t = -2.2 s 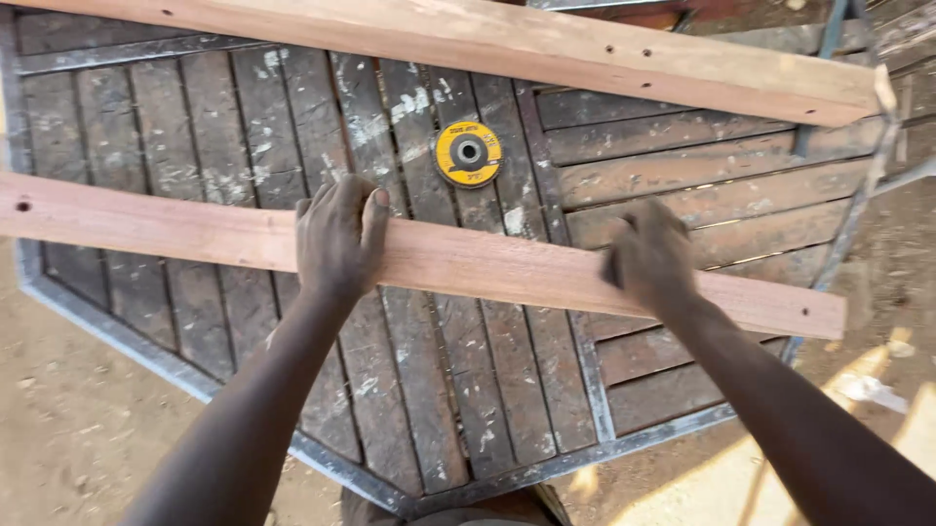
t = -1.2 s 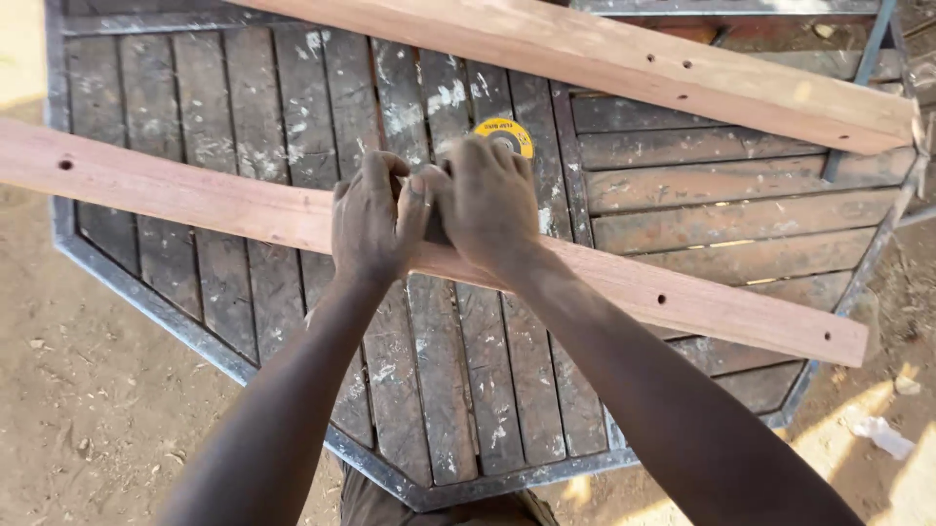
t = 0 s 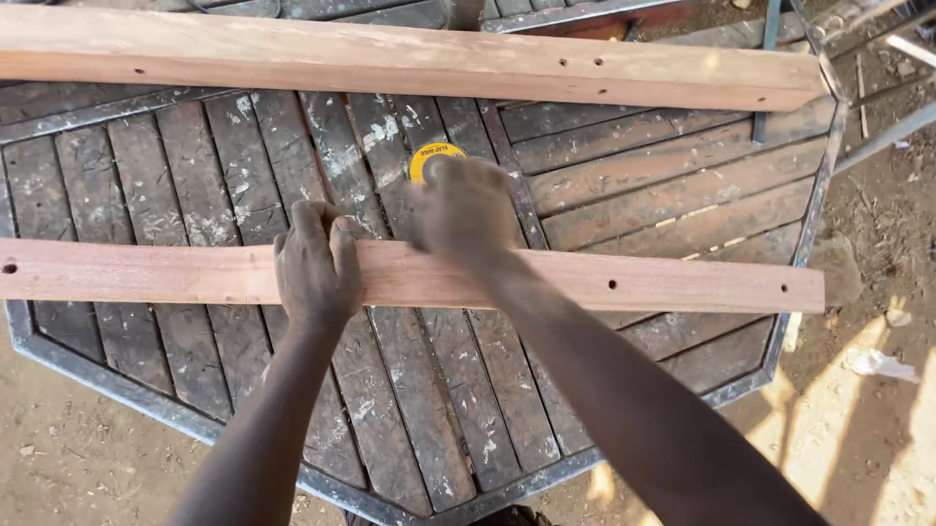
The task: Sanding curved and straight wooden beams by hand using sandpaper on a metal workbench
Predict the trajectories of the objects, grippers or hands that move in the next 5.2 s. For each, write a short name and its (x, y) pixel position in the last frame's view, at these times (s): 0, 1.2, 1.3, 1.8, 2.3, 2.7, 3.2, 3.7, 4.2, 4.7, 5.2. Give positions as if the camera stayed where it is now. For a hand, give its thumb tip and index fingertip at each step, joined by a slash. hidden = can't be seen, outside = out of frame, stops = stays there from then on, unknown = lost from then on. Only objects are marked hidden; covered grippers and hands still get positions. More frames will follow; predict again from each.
curved pinkish wooden beam: (319, 275) (318, 279) (314, 276) (319, 273) (443, 266) (487, 259) (481, 274) (510, 269) (510, 272) (517, 275) (507, 269)
dark piece of sandpaper: (427, 234) (577, 286) (556, 287) (454, 256) (642, 266) (779, 273) (690, 296) (728, 315) (783, 328) (786, 331) (803, 329)
left hand: (346, 223)/(337, 220) (369, 231)/(362, 239) (376, 238)/(366, 241) (426, 240)/(417, 252) (613, 315)/(593, 257) (610, 311)/(597, 254) (601, 321)/(598, 255) (595, 318)/(597, 258) (593, 321)/(592, 256) (592, 320)/(592, 260) (585, 318)/(585, 258)
right hand: (433, 197)/(454, 189) (587, 248)/(606, 266) (566, 245)/(586, 264) (458, 226)/(482, 231) (661, 236)/(666, 239) (811, 245)/(811, 251) (711, 278)/(718, 258) (771, 300)/(770, 296) (829, 320)/(808, 331) (826, 334)/(811, 336) (808, 315)/(795, 321)

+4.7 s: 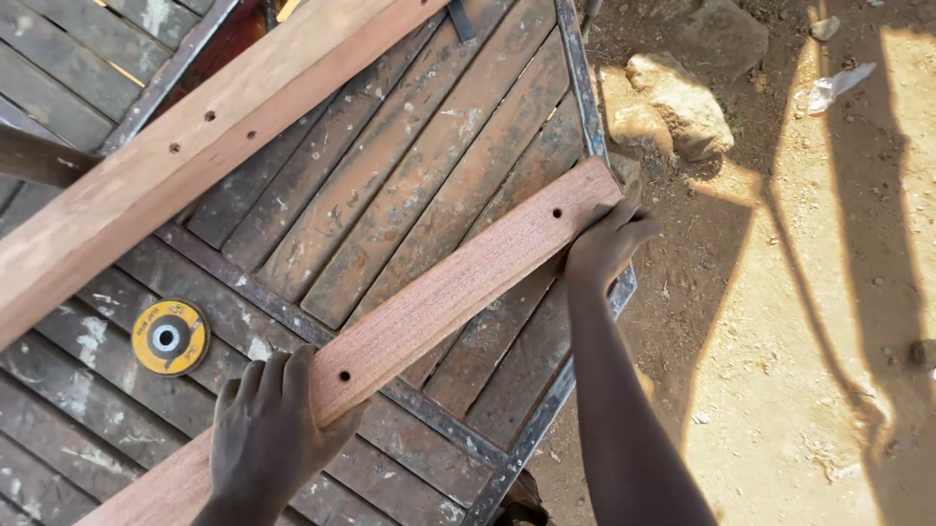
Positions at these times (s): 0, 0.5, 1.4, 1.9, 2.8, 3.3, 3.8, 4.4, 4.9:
curved pinkish wooden beam: (183, 482) (173, 481) (181, 478) (181, 476) (173, 489) (149, 503) (156, 506) outside outside
dark piece of sandpaper: (597, 234) (597, 233) (594, 207) (591, 215) (519, 256) (540, 206) (562, 203) (479, 305) (369, 376)
right hand: (632, 213)/(624, 221) (586, 222)/(592, 223) (573, 220)/(608, 199) (567, 228)/(600, 206) (505, 274)/(541, 225) (529, 237)/(548, 190) (556, 216)/(575, 173) (485, 356)/(483, 287) (402, 454)/(339, 390)

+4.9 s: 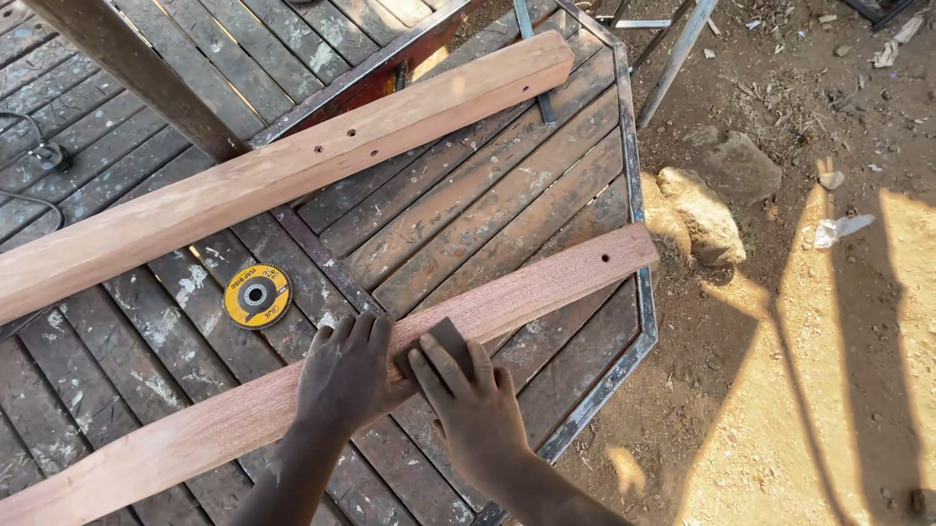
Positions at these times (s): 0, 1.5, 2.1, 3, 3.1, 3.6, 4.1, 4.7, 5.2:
curved pinkish wooden beam: (168, 450) (176, 444) (174, 445) (173, 451) (168, 453) (160, 459) (165, 455) (204, 443) (360, 393)
dark piece of sandpaper: (436, 352) (631, 237) (629, 242) (430, 359) (504, 313) (485, 350) (392, 369) (329, 427) (530, 321)
left hand: (429, 379)/(388, 326) (422, 379)/(389, 325) (417, 383)/(391, 323) (421, 379)/(387, 335) (429, 380)/(387, 334) (415, 382)/(371, 335) (236, 453)/(157, 412) (271, 452)/(229, 393) (464, 383)/(425, 323)
right hand: (444, 431)/(416, 352) (636, 261)/(640, 224) (643, 272)/(634, 227) (460, 399)/(420, 336) (511, 339)/(483, 299) (486, 380)/(488, 330) (378, 402)/(382, 354) (329, 462)/(312, 418) (513, 355)/(526, 310)

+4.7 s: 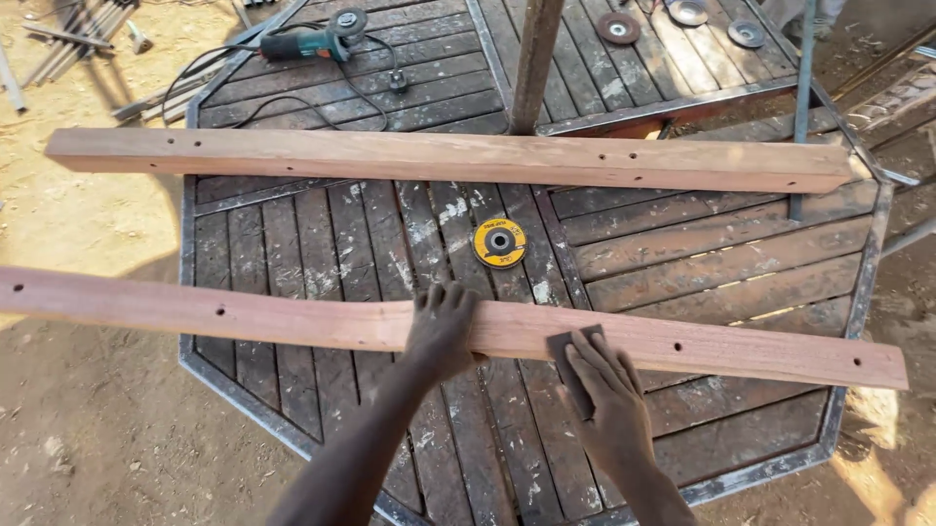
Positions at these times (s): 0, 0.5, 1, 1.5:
curved pinkish wooden beam: (446, 327) (567, 354) (565, 353) (538, 346)
dark piece of sandpaper: (578, 362) (755, 370) (762, 365) (458, 339)
left hand: (485, 362)/(482, 301) (662, 392)/(658, 327) (395, 378)/(390, 319) (379, 371)/(377, 327)
right hand: (562, 389)/(569, 349) (726, 390)/(750, 360) (733, 388)/(755, 356) (429, 357)/(454, 329)

